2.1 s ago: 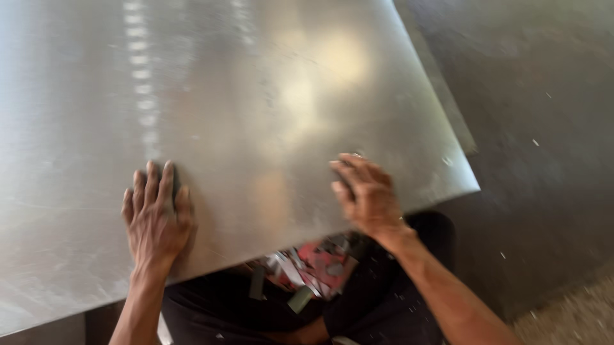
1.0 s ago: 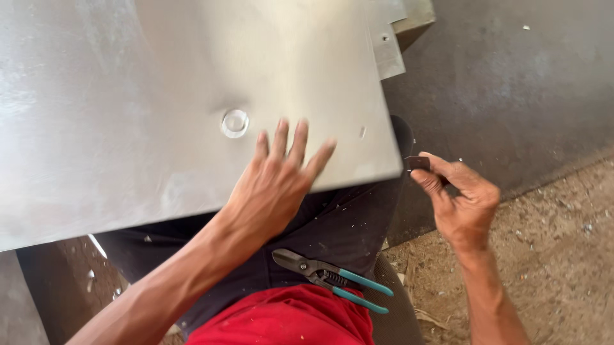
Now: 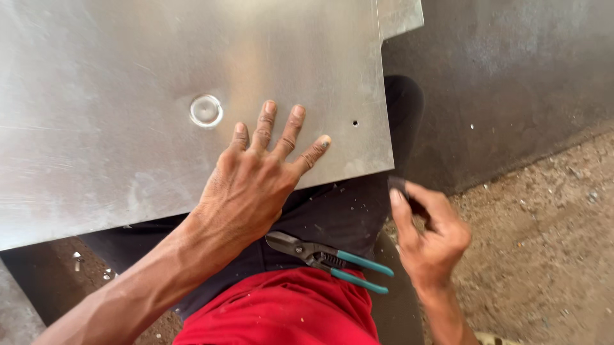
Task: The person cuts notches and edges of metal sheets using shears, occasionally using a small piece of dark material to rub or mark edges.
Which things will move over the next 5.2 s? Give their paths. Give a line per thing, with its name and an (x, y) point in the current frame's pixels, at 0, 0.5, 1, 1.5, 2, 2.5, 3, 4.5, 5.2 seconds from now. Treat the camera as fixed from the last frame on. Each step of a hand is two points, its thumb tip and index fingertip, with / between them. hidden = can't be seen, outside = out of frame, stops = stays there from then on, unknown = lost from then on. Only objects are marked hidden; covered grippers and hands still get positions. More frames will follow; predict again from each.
large shiny metal sheet: (197, 105) (187, 113) (190, 109) (180, 123) (177, 162) (82, 265) (52, 312) (179, 190) (152, 181)
teal-handled tin snips: (322, 257) (322, 257) (322, 257) (322, 257) (354, 257) (279, 297) (226, 336) (314, 268) (303, 251)
small dark flat marking piece: (403, 193) (396, 190) (387, 186) (393, 196) hidden hidden hidden hidden hidden
left hand: (277, 178)/(326, 139) (280, 182)/(327, 141) (279, 183)/(324, 145) (297, 201)/(314, 167) (259, 230)/(265, 227) outside/(183, 338) outside (269, 242)/(272, 230) (254, 249)/(260, 239)
right hand: (398, 197)/(404, 188) (377, 185)/(387, 179) (380, 182)/(385, 172) (380, 196)/(390, 172) (388, 281)/(381, 266) (341, 316)/(307, 287) outside/(271, 332) (304, 317)/(293, 298) (287, 299)/(281, 288)

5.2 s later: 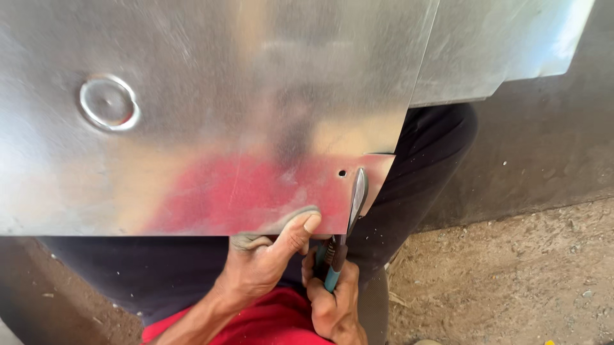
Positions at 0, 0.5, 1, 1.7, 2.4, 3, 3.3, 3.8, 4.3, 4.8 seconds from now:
large shiny metal sheet: (206, 115) (189, 102) (285, 74) (285, 76) (55, 142) outside outside (38, 166) (68, 137) (215, 134)
teal-handled tin snips: (342, 235) (392, 242) (384, 242) (389, 226) (295, 282) (154, 325) (134, 336) (179, 313) (322, 253) (353, 255)
narrow metal offcut strip: hidden hidden hidden hidden hidden hidden hidden (208, 237) (214, 238) (195, 244)
left hand: (311, 224)/(315, 214) (283, 253)/(269, 225) (392, 182)/(398, 179) (398, 172)/(404, 177) (116, 272)/(113, 240) (100, 314)/(82, 263) (108, 318)/(99, 264) (112, 319)/(115, 272) (171, 233)/(184, 212) (331, 203)/(341, 197)
right hand: (315, 281)/(308, 268) (381, 292)/(379, 285) (339, 299)/(324, 251) (336, 275)/(330, 258) (362, 300)/(333, 263) (280, 310)/(261, 268) (265, 308)/(260, 292) (281, 290)/(282, 283) (336, 308)/(323, 281) (337, 308)/(328, 291)

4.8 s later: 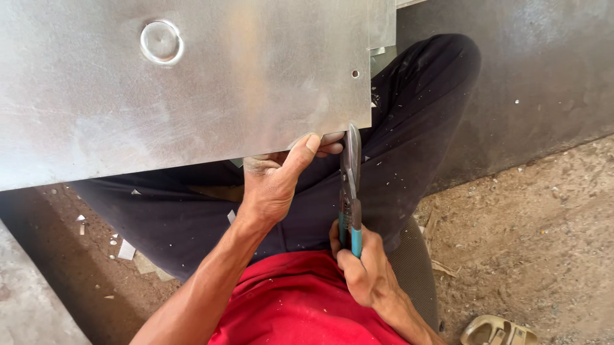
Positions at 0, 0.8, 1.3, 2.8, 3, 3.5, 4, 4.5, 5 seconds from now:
large shiny metal sheet: (187, 81) (205, 79) (195, 88) (187, 89) (196, 95) (188, 92) (182, 85) (187, 75) (178, 73)
teal-handled tin snips: (351, 196) (365, 208) (354, 186) (337, 177) (345, 182) (302, 197) (293, 183) (361, 225) (361, 211)
left hand: (314, 140)/(325, 135) (216, 140)/(232, 141) (219, 140)/(249, 145) (214, 140)/(238, 139) (216, 151)/(237, 148) (265, 135)/(274, 129) (266, 133)/(275, 128) (321, 116)/(331, 112) (311, 126)/(318, 116)
right hand: (345, 256)/(336, 243) (376, 259)/(379, 244) (369, 234)/(362, 211) (361, 222)/(348, 204) (368, 221)/(365, 215) (279, 262)/(271, 228) (252, 233)/(253, 224) (347, 270)/(348, 263) (350, 260)/(351, 255)

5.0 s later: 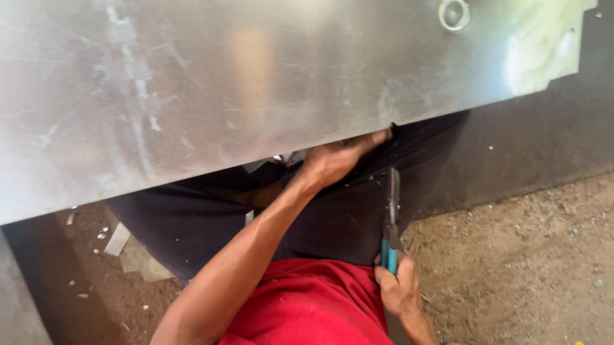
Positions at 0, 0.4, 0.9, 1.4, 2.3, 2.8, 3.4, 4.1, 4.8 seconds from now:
large shiny metal sheet: (259, 81) (259, 81) (259, 81) (259, 81) (259, 81) (226, 74) (136, 117) (24, 166) (96, 157)
teal-handled tin snips: (391, 225) (393, 227) (397, 226) (400, 224) (407, 219) (396, 217) (373, 229) (221, 240) (267, 213)
left hand: (383, 141)/(386, 133) (364, 162)/(370, 138) (331, 162)/(342, 147) (348, 150)/(354, 146) (283, 201)/(268, 171) outside (211, 174)/(230, 167) (24, 246)/(52, 233) (125, 223)/(127, 203)
right hand: (381, 271)/(379, 267) (378, 267)/(380, 267) (383, 266)/(385, 268) (383, 262)/(385, 262) (384, 258)/(387, 258) (379, 261)/(382, 257) (371, 269)/(361, 260) (258, 284)/(238, 260) (308, 244)/(306, 237)

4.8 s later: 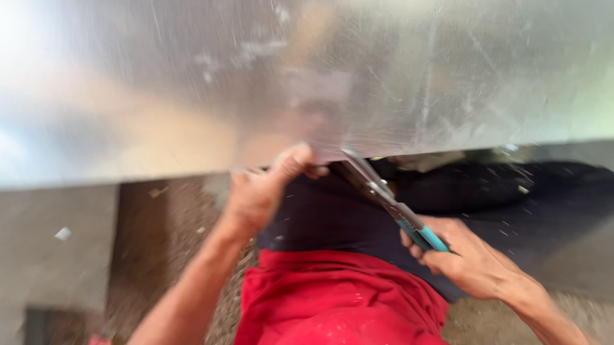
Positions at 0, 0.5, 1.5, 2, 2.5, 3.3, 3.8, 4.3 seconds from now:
large shiny metal sheet: (297, 81) (322, 107) (342, 84) (340, 61) (349, 86) (261, 61) (315, 62) (357, 58)
teal-handled tin snips: (393, 206) (420, 232) (424, 285) stops
small dark flat marking piece: hidden hidden hidden hidden hidden (493, 167) (521, 187) (563, 216)
left hand: (304, 152)/(307, 135) (439, 188)/(441, 184) (458, 229)/(439, 190) (226, 136)/(197, 110) (128, 124)/(131, 130) (158, 169)/(165, 175) (318, 187)/(316, 206) (437, 193)/(434, 196)
right hand: (419, 253)/(412, 245) (394, 284)/(388, 264) (446, 280)/(454, 279) (451, 177)/(448, 162) (509, 155)/(505, 167) (485, 165)/(484, 156) (429, 166)/(431, 152) (547, 203)/(568, 203)

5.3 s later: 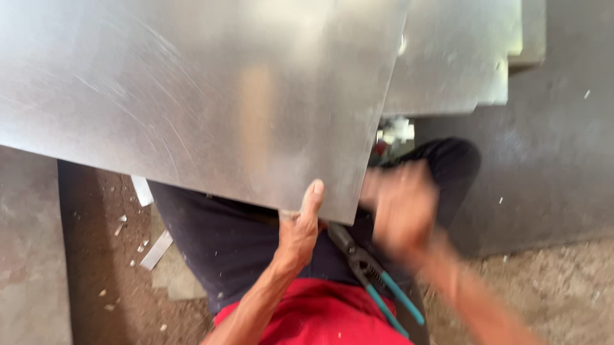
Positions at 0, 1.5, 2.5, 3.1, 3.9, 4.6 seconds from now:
large shiny metal sheet: (201, 96) (298, 97) (329, 32) (303, 83) (313, 106) (180, 131)
teal-handled tin snips: (366, 268) (366, 268) hidden (395, 267) (398, 248) (333, 257)
small dark flat marking piece: hidden (445, 227) hidden hidden hidden (401, 220)
left hand: (318, 187)/(322, 185) (353, 173)/(348, 176) (352, 185)/(330, 168) (390, 179)/(394, 185) (391, 188)/(393, 191) (189, 229)/(192, 220)
right hand: (389, 167)/(378, 160) (423, 212)/(430, 208) unknown

